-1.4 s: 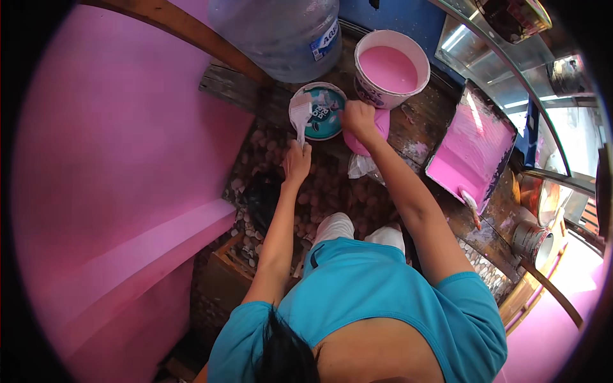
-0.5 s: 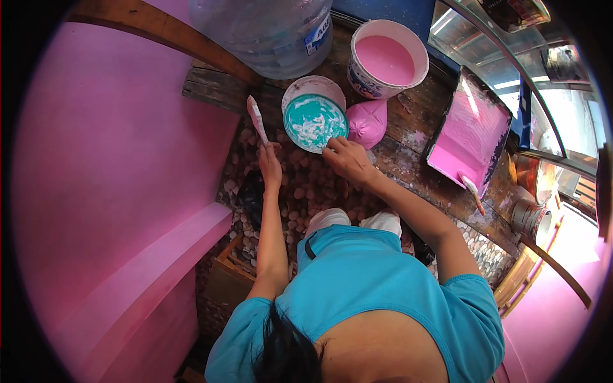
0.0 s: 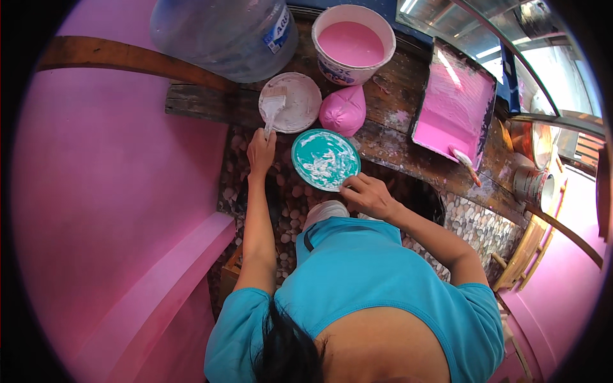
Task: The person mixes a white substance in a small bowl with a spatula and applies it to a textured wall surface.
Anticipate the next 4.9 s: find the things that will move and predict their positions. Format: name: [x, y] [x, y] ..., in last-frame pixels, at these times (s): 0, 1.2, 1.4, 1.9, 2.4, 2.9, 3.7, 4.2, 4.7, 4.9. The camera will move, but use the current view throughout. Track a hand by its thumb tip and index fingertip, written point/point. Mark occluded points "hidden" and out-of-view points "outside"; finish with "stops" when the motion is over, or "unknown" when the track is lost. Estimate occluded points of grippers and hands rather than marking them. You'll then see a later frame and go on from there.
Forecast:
round teal plastic lid: [326, 160] [446, 203] [468, 200] [479, 195] [490, 175] [492, 156] [502, 145] [518, 145] [526, 147] [527, 149]
left hand: [270, 132]/[264, 137] [437, 207]/[435, 197] [460, 206]/[457, 194] [473, 195]/[470, 187] [483, 174]/[481, 168] [485, 157]/[487, 154] [494, 152]/[496, 145] [511, 146]/[512, 142] [519, 144]/[520, 143] [520, 145]/[521, 144]
right hand: [349, 198]/[344, 192] [478, 231]/[480, 233] [499, 233]/[501, 231] [509, 196]/[510, 195] [556, 193]/[555, 194] [537, 152]/[539, 145] [508, 145]/[505, 137] [529, 139]/[526, 137] [538, 151]/[536, 141] [537, 152]/[535, 142]

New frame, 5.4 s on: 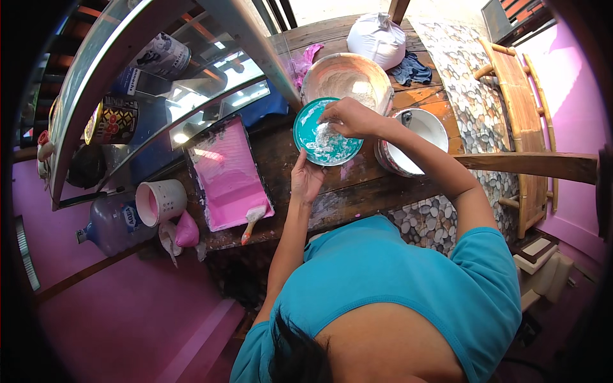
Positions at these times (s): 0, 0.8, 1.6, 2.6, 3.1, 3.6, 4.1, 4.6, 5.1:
round teal plastic lid: [328, 132] [301, 162] [291, 173] [316, 170] [338, 172] [350, 166] stops
putty knife with dark handle: [406, 120] [406, 120] [406, 120] [431, 142] [425, 151] [435, 159] [386, 192] [433, 154] [425, 151]
left hand: [301, 149]/[315, 139] [277, 181]/[289, 169] [270, 195]/[281, 183] [288, 185]/[300, 175] [312, 178]/[323, 173] [321, 171]/[333, 166] stops
right hand: [333, 126]/[320, 121] [342, 96]/[343, 93] [340, 157]/[344, 141] [457, 141]/[458, 147] [447, 154]/[443, 156] [460, 188]/[454, 181] [417, 214]/[420, 206] [459, 171]/[455, 169] [454, 174]/[447, 169]

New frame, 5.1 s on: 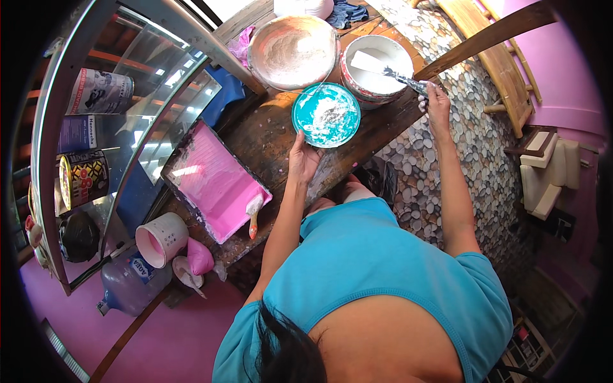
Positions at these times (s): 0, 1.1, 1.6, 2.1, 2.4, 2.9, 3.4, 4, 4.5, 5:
putty knife with dark handle: [391, 73] [398, 73] [385, 77] [383, 99] [369, 115] [399, 70] [383, 70] [376, 98] [379, 94] [381, 74]
right hand: [428, 83]/[420, 82] [430, 71]/[427, 72] [421, 80]/[413, 80] [426, 106]/[420, 102] [410, 123]/[407, 117] [434, 69]/[428, 71] [421, 71]/[413, 72] [419, 97]/[414, 94] [426, 94]/[420, 93] [412, 63]/[411, 65]

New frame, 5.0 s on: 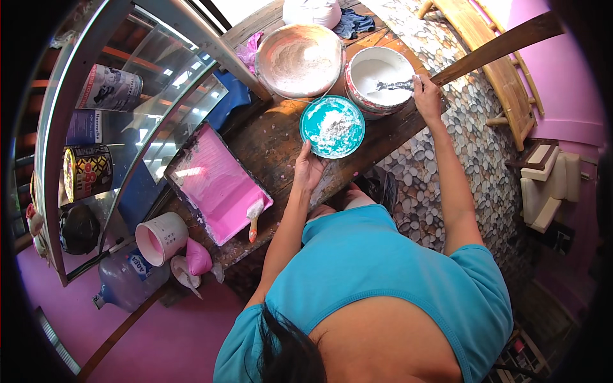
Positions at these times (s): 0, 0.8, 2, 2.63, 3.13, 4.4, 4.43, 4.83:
round teal plastic lid: [332, 126] [336, 131] [325, 148] stops
putty knife with dark handle: [385, 86] [377, 122] [352, 154] [348, 154] [355, 160] [340, 153] [340, 153] [346, 163]
left hand: [306, 140]/[317, 134] [313, 143]/[319, 136] [320, 172]/[300, 154] [325, 176]/[299, 152] [332, 176]/[301, 151] stops
right hand: [416, 76]/[415, 77] [418, 127]/[415, 122] [370, 166]/[370, 158] [359, 165]/[359, 156] [369, 172]/[368, 162] [352, 166]/[352, 157] [351, 166]/[351, 157] [358, 175]/[357, 165]

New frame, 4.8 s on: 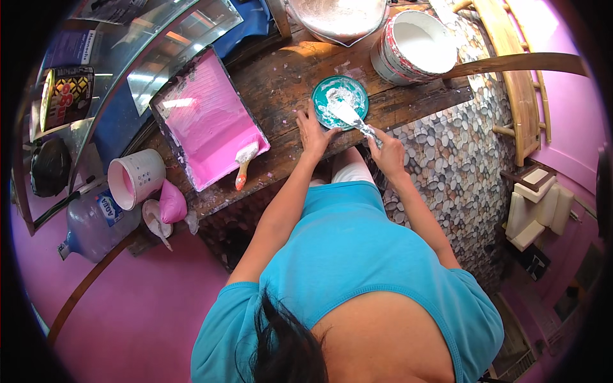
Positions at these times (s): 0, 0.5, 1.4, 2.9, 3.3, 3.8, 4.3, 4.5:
putty knife with dark handle: [357, 123] [365, 116] [361, 120] [360, 109] stops
right hand: [370, 137]/[371, 127] [377, 130]/[378, 120] [371, 135]/[372, 125] [391, 102]/[394, 100] [407, 50]/[412, 57] [410, 44]/[402, 52] [349, 92]/[344, 94] [350, 96]/[345, 87]

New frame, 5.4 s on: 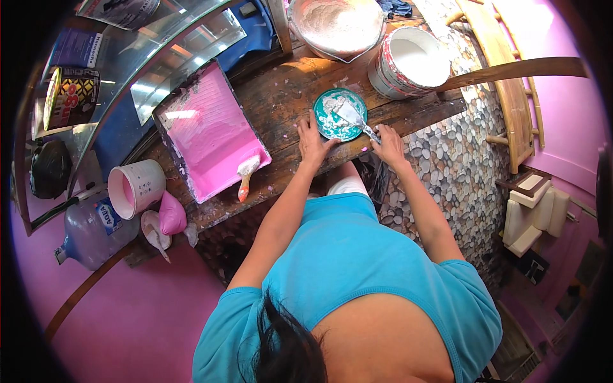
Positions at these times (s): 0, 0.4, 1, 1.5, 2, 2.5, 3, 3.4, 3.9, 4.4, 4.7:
putty knife with dark handle: [361, 124] [366, 120] [364, 128] [362, 122] [349, 118] [348, 113] [349, 125] [361, 125] [361, 136] [359, 128] [367, 137]
right hand: [374, 140]/[377, 130] [383, 137]/[384, 125] [378, 145]/[373, 131] [372, 141]/[367, 127] [360, 138]/[356, 124] [359, 132]/[355, 118] [362, 145]/[356, 130] [369, 144]/[366, 129] [372, 156]/[368, 141] [368, 149]/[365, 134] [376, 158]/[373, 143]

